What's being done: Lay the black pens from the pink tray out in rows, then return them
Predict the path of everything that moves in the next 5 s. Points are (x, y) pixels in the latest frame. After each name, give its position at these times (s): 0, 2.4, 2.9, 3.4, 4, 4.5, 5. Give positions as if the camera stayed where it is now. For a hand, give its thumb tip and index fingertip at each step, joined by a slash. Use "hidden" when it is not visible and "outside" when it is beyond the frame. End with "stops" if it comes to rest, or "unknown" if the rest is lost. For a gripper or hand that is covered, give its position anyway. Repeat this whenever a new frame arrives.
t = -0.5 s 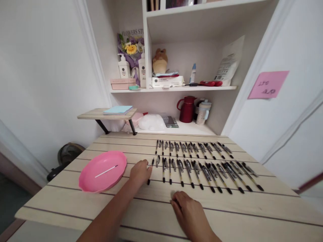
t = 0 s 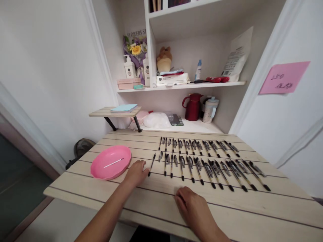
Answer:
black pen: (231, 148) (231, 148) (229, 145) (224, 140) (208, 158) (204, 168) (206, 168)
left hand: (148, 169)/(146, 168) (197, 178)/(204, 177) unknown
right hand: (180, 196)/(179, 202) (244, 150)/(246, 155) (236, 149)/(237, 150) (226, 145)/(227, 151) (214, 168)/(216, 173) (248, 150)/(247, 153) (243, 148)/(242, 146)

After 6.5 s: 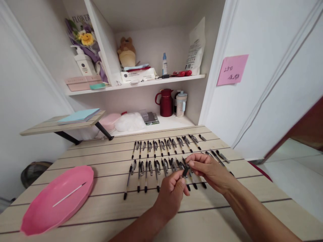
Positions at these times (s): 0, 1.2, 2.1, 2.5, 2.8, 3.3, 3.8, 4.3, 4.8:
black pen: (184, 176) (185, 175) (185, 176) (185, 173) (183, 172) (181, 171) (188, 177) (188, 207) (178, 217)
clear and black pen cap: (202, 138) (202, 138) (202, 138) (202, 138) (202, 138) (201, 136) (199, 152) (191, 178) (188, 187)
left hand: (185, 180)/(189, 173) (187, 180)/(192, 176) (186, 180)/(192, 175) (187, 179)/(191, 174) (185, 178)/(188, 174) (182, 174)/(186, 174) (187, 182)/(193, 180) (191, 207)/(196, 211) (180, 220)/(189, 210)
right hand: (188, 163)/(187, 162) (192, 164)/(184, 161) (188, 168)/(187, 166) (190, 165)/(183, 163) (188, 158)/(183, 156) (200, 135)/(200, 137) (200, 156)/(196, 153) (193, 199)/(187, 183) (188, 202)/(184, 185)

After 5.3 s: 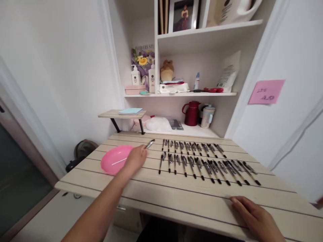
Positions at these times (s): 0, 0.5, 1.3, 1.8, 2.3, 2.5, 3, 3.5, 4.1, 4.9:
black pen: (147, 147) (125, 158) (142, 149) stops
black pen: hidden hidden (247, 171) (247, 163) (198, 177) (196, 174) (207, 174) (210, 177) (212, 178) (213, 180)
clear and black pen cap: (150, 143) (128, 156) (130, 153) stops
small silver pen tip: hidden hidden hidden hidden hidden (253, 168) (232, 166) (219, 162) (218, 165) (217, 167)
left hand: (147, 152)/(148, 155) (123, 159)/(123, 159) (218, 193)/(226, 197) (220, 188)/(224, 188) (201, 162)/(205, 169) (201, 163)/(203, 171) (211, 173)/(214, 177) (213, 175)/(217, 180) (213, 176)/(218, 180) (214, 177)/(221, 181)
right hand: (232, 200)/(230, 202) (230, 203)/(228, 204) (255, 180)/(254, 183) (250, 169)/(248, 173) (251, 166)/(253, 164) (255, 168)/(260, 162) (235, 166)/(232, 165) (222, 159)/(221, 156) (221, 163)/(221, 158) (218, 165)/(218, 168)

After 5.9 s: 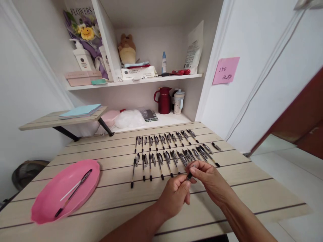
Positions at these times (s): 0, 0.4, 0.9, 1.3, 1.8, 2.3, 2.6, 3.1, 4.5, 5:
black pen: (189, 177) (188, 177) (189, 175) (188, 173) (188, 173) (187, 178) (186, 178) (186, 174) (78, 191) (78, 191)
black pen: (209, 155) (209, 155) (209, 155) (209, 155) (209, 155) (209, 155) (209, 155) (209, 155) (209, 155) (184, 168)
clear and black pen cap: (216, 147) (216, 147) (216, 147) (216, 142) (197, 156) (191, 168) (190, 170) (193, 168) (89, 174) (89, 174)
left hand: (190, 182)/(196, 184) (189, 181)/(195, 183) (189, 181)/(194, 185) (188, 180)/(193, 183) (188, 180)/(193, 182) (188, 181)/(195, 184) (188, 183)/(193, 185) (186, 179)/(189, 184) (174, 193)/(179, 191) (183, 159)/(184, 162)
right hand: (192, 169)/(190, 170) (192, 169)/(189, 168) (204, 149)/(199, 147) (214, 145)/(212, 142) (198, 154)/(195, 152) (191, 168)/(189, 165) (190, 170)/(190, 169) (211, 179)/(210, 185) (218, 164)/(218, 165) (199, 171)/(197, 172)

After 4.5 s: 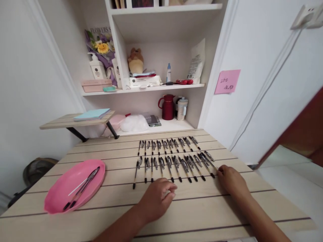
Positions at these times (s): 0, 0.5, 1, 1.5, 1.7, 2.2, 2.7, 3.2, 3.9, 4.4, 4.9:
black pen: (210, 162) (186, 170) (185, 179) (188, 171) (189, 171) (191, 173) stops
small silver pen tip: hidden hidden hidden (197, 162) (195, 162) (195, 167) (194, 166) (195, 168) (196, 168) (194, 170) (193, 169)
left hand: (174, 194)/(179, 193) (184, 163)/(185, 167) (185, 174)/(189, 181) (190, 178)/(194, 184) (190, 179)/(195, 186) (191, 183)/(196, 188) stops
right hand: (219, 171)/(219, 173) (199, 176)/(197, 177) (219, 163)/(217, 156) (199, 161)/(198, 160) (197, 160)/(197, 156) (194, 166)/(193, 158) (196, 165)/(191, 163) (195, 167)/(192, 166) (195, 170)/(193, 168) (193, 170)/(194, 171) (193, 167)/(194, 171)

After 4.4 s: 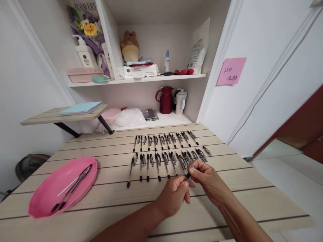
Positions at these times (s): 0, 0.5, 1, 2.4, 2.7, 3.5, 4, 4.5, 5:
black pen: (187, 177) (187, 176) (186, 173) (184, 175) (184, 175) (66, 177) (61, 191) stops
black pen: (204, 162) (204, 162) (204, 162) (204, 162) (204, 162) (204, 162) (204, 162) (204, 162) (199, 156)
clear and black pen cap: (206, 151) (206, 151) hidden (188, 166) (189, 167) (75, 168) (72, 175) stops
left hand: (188, 183)/(194, 189) (188, 181)/(192, 189) (187, 180)/(191, 186) (185, 179)/(189, 186) (185, 178)/(190, 182) (67, 176)/(69, 178) (121, 167)/(124, 163) (182, 195)/(186, 192) (186, 182)/(189, 178)
right hand: (191, 170)/(191, 171) (190, 166)/(192, 170) (199, 152)/(197, 153) (187, 168)/(184, 162) (192, 169)/(187, 160) (209, 185)/(206, 184) (208, 183)/(206, 185) (209, 166)/(213, 171) (205, 167)/(207, 173)

